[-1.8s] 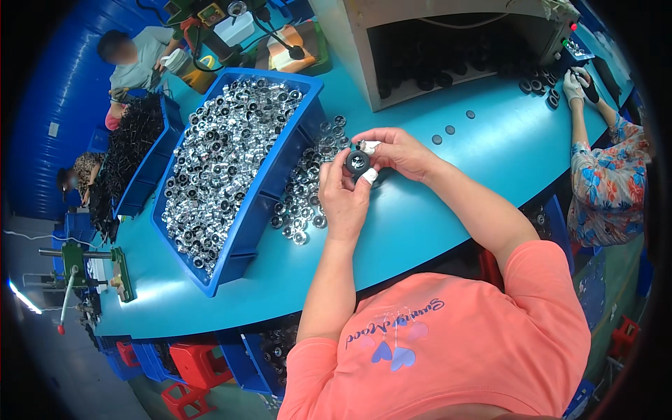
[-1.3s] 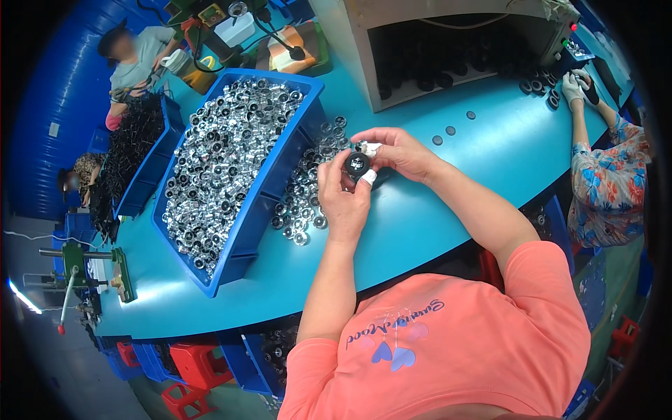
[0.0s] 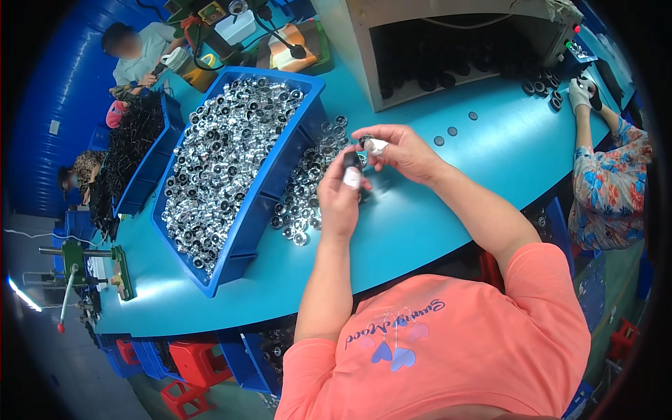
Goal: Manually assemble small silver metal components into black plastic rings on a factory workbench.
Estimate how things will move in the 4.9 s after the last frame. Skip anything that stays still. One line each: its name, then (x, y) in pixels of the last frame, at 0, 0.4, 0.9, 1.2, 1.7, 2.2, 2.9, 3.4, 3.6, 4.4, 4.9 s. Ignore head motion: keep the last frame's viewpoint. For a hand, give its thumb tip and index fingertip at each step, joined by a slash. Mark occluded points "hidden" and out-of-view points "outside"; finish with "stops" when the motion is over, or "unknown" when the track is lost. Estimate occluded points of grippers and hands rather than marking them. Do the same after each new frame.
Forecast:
left hand: (353, 168)/(352, 148) (322, 168)/(338, 144) (323, 168)/(338, 144) (324, 168)/(339, 145) (325, 168)/(339, 146) (326, 171)/(336, 147) (327, 172)/(336, 148) (326, 171)/(335, 145) (326, 171)/(337, 144) (336, 169)/(337, 146) (365, 171)/(340, 151)

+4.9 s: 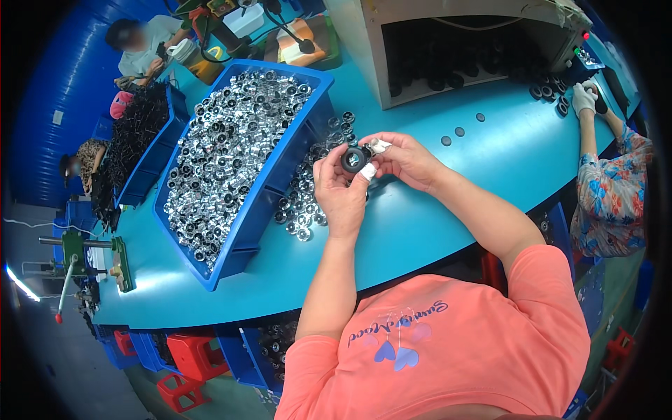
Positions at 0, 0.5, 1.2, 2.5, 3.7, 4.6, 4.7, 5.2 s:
silver metal hub: (371, 149) (369, 150) (369, 152) (367, 156) (368, 151) (364, 160) (361, 161) hidden
left hand: (372, 168)/(348, 147) (370, 169)/(348, 148) (368, 170)/(347, 152) (361, 169)/(343, 147) (350, 166)/(350, 137) stops
right hand: (373, 145)/(359, 145) (371, 148)/(358, 147) (370, 155)/(357, 148) (370, 160)/(357, 150) (372, 156)/(365, 139) (372, 164)/(358, 145) (371, 162)/(356, 151) (368, 170)/(351, 157)

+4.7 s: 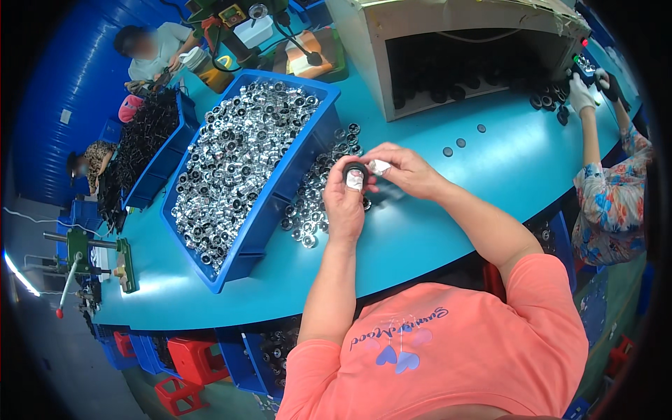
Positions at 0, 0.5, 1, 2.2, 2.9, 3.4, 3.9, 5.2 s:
black plastic ring: (355, 173) (353, 177) (350, 174) (359, 169) (365, 171) (371, 173) (369, 178) (398, 182)
silver metal hub: (365, 171) hidden hidden hidden (365, 171) hidden hidden (398, 182)
left hand: (356, 171)/(356, 158) (356, 173)/(354, 161) (350, 170)/(351, 162) (357, 171)/(361, 155) (380, 181)/(366, 154) (372, 180)/(365, 155) (372, 184)/(368, 161) (413, 198)/(403, 167)
right hand: (375, 172)/(360, 161) (371, 180)/(356, 168) (365, 177)/(354, 171) (374, 172)/(362, 160) (370, 175)/(362, 163) (368, 172)/(363, 163) (368, 174)/(364, 167) (417, 181)/(407, 171)

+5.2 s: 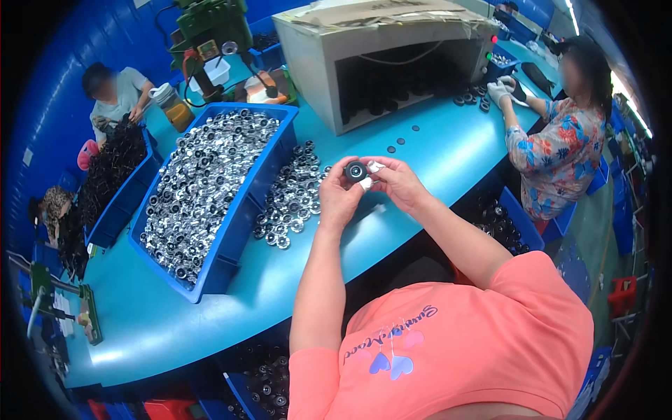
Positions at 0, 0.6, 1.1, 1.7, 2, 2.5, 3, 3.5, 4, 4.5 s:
black plastic ring: (355, 171) (368, 182) (371, 182) (366, 180) (366, 179) (365, 179) (365, 178) (358, 177) (360, 178) (351, 173)
silver metal hub: (355, 171) (368, 182) (371, 182) (366, 179) (366, 179) (365, 179) (366, 178) (357, 177) (359, 178) (350, 173)
left hand: (369, 181)/(357, 160) (380, 193)/(370, 171) (381, 194)/(372, 171) (377, 191)/(367, 167) (376, 192)/(367, 166) (372, 192)/(364, 168) (373, 191)/(364, 166) (369, 187)/(360, 166) (370, 191)/(361, 170) (362, 188)/(351, 164)
right hand: (370, 166)/(360, 162) (378, 178)/(369, 174) (381, 180)/(375, 173) (382, 185)/(373, 174) (382, 187)/(372, 174) (381, 190)/(370, 174) (382, 191)/(370, 175) (377, 192)/(368, 180) stops

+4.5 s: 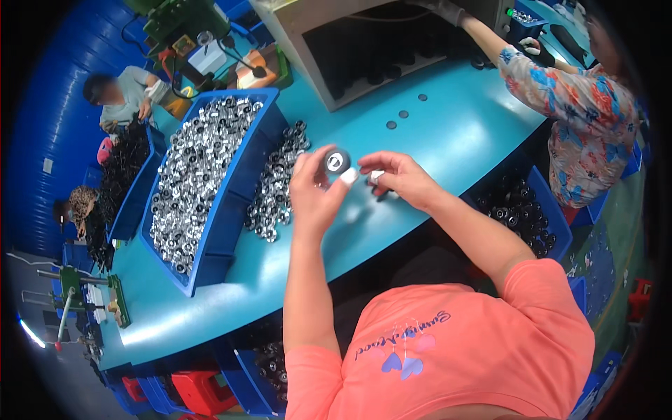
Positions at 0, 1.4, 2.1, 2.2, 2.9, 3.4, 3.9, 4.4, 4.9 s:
black plastic ring: hidden hidden (338, 46) (342, 48) (308, 159) (297, 165) stops
left hand: (349, 179)/(335, 151) (361, 206)/(365, 197) (358, 201)/(365, 193) (358, 199)/(366, 191) (322, 167)/(304, 143) (314, 174)/(294, 150) stops
right hand: (375, 177)/(361, 164) (317, 35)/(315, 19) (336, 53)/(342, 52) (339, 55)/(345, 54) (321, 146)/(311, 144) (330, 162)/(319, 147) (321, 168)/(313, 153) (322, 173)/(310, 161) (317, 170)/(310, 153)

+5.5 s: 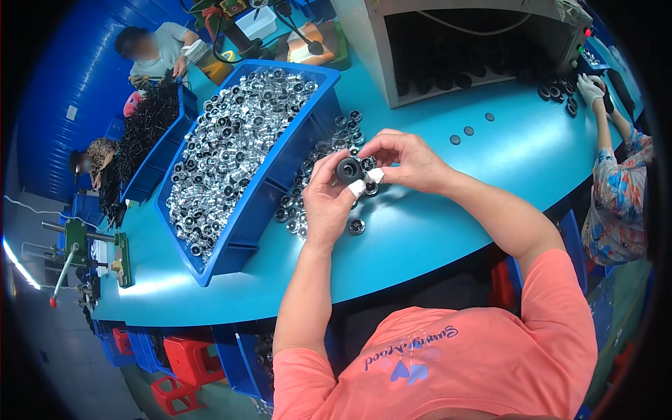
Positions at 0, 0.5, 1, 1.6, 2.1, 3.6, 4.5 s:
silver metal hub: (368, 164) (371, 153) (369, 152) (367, 155) (364, 158) (348, 178) (356, 176)
left hand: (363, 184)/(347, 151) (358, 181)/(338, 151) (353, 179)/(337, 147) (358, 182)/(343, 155) (353, 179)/(350, 150) (348, 175)/(349, 159) (352, 170)/(355, 155)
right hand: (371, 181)/(362, 160) (377, 165)/(363, 142) (377, 166)/(359, 146) (378, 165)/(359, 148) (372, 169)/(361, 148) (365, 196)/(346, 167) (368, 189)/(350, 166)

